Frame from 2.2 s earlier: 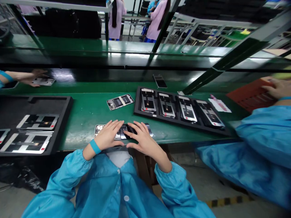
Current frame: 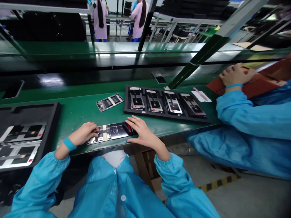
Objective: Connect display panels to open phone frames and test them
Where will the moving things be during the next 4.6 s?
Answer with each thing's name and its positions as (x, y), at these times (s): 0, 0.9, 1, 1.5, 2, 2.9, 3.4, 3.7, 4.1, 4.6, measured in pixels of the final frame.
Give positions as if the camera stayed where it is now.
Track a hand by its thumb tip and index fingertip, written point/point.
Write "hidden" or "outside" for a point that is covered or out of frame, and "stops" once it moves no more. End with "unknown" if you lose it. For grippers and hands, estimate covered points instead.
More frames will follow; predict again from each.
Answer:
open phone frame with tape band: (104, 133) (102, 134) (102, 135) (77, 120) (80, 107) stops
open phone frame with tape band: (110, 102) (110, 102) (110, 102) (110, 102) (110, 104) (95, 129) (94, 129) (94, 130) (90, 132) (89, 133)
phone display panel: (125, 129) (127, 127) (129, 128) (131, 128) (134, 128) (131, 128) (123, 129) (117, 124) (113, 125) (109, 125)
left hand: (97, 134)/(96, 133) (96, 144)/(97, 127) (91, 143)/(94, 127) (72, 129)/(67, 116) (100, 108)/(98, 96) (94, 137)/(91, 121) (112, 131)/(111, 130) (96, 129)/(96, 130) (88, 126)/(89, 129) (90, 141)/(86, 127)
right hand: (128, 141)/(125, 121) (109, 131)/(100, 124) (108, 128)/(102, 123) (108, 129)/(107, 126) (111, 128)/(110, 126) (112, 130)/(111, 126) (109, 134)/(107, 126) (99, 132)/(99, 128) (91, 130)/(89, 128) (90, 131)/(88, 130)

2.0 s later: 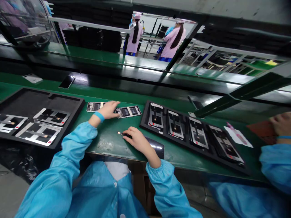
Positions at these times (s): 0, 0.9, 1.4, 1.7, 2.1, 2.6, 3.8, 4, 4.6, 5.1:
open phone frame with tape band: (128, 112) (109, 132) (107, 131) (108, 132) (103, 133) (102, 133) (104, 133) (109, 133) (108, 132) (107, 131)
phone display panel: (148, 145) (145, 144) (138, 142) (131, 134) (127, 134) (124, 133) (126, 132) (129, 134) stops
left hand: (117, 114)/(118, 102) (105, 140)/(107, 123) (124, 140)/(123, 138) (110, 132)/(109, 133) (103, 127)/(102, 130) (100, 142)/(101, 126) (99, 143)/(99, 126) (104, 142)/(108, 127) (112, 145)/(116, 123) (117, 140)/(123, 126)
right hand: (123, 137)/(122, 133) (125, 138)/(124, 134) (122, 142)/(121, 133) (111, 136)/(112, 132) (105, 132)/(103, 128) (103, 132)/(101, 130) (115, 135)/(114, 121) (132, 142)/(132, 123) (130, 143)/(129, 126) (140, 148)/(141, 138)

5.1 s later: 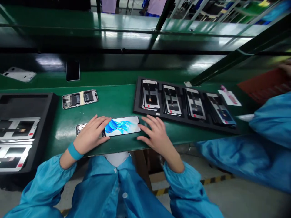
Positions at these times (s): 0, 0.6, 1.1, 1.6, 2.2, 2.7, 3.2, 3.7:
left hand: (109, 136)/(112, 119) (107, 135)/(111, 120) (107, 135)/(107, 119) (107, 135)/(108, 120) (107, 136)/(109, 120) (99, 138)/(99, 118) (94, 137)/(98, 122) (91, 140)/(89, 125)
right hand: (137, 137)/(136, 126) (139, 141)/(146, 119) (146, 139)/(147, 118) (144, 137)/(145, 119) (140, 129)/(140, 119) (142, 128)/(143, 116) stops

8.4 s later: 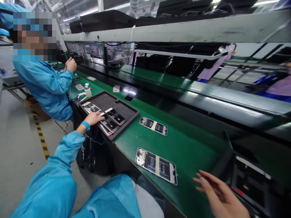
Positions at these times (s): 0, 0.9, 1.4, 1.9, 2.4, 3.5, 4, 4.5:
open phone frame with tape band: (153, 126) (153, 126) (153, 126) (152, 124) (176, 155) (159, 161) (154, 160) (151, 159)
open phone frame with tape band: (156, 166) (156, 166) (156, 166) (156, 166) (145, 154) (160, 132) stops
phone display panel: (252, 185) (252, 185) (252, 185) (252, 185) (252, 185) (254, 182) (206, 181) (178, 174)
left hand: (104, 118)/(102, 115) (103, 118)/(104, 112) (103, 119)/(104, 112) (131, 153)/(134, 140) (128, 157)/(138, 147) (144, 161)/(149, 148) (158, 146)/(172, 162) (150, 146)/(147, 145)
right hand: (200, 177)/(198, 172) (107, 132)/(111, 123) (109, 133)/(112, 124) (154, 133)/(159, 123) (178, 168)/(185, 157) (249, 184)/(258, 197) (231, 185)/(213, 180) (191, 172)/(188, 175)

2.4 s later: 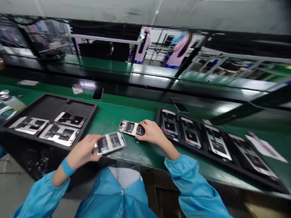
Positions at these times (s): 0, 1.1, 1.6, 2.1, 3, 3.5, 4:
open phone frame with tape band: (133, 128) (121, 142) (118, 144) (116, 144) hidden hidden (117, 145)
open phone frame with tape band: (110, 144) (118, 116) stops
phone display panel: (169, 124) (168, 121) (149, 138) (137, 142) hidden hidden (128, 146)
left hand: (97, 156)/(102, 141) (111, 150)/(112, 136) (116, 131)/(130, 136) (110, 134)/(110, 134) unknown
right hand: (136, 137)/(138, 126) (167, 124)/(171, 128) (158, 133)/(152, 134) (142, 136)/(143, 138) unknown

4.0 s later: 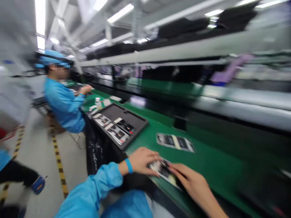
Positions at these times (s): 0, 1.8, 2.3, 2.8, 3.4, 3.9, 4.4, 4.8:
open phone frame with tape band: (163, 170) hidden hidden (163, 168) (170, 171) stops
phone display panel: (182, 179) hidden hidden (178, 173) (204, 194) (201, 194) (206, 200) (210, 200)

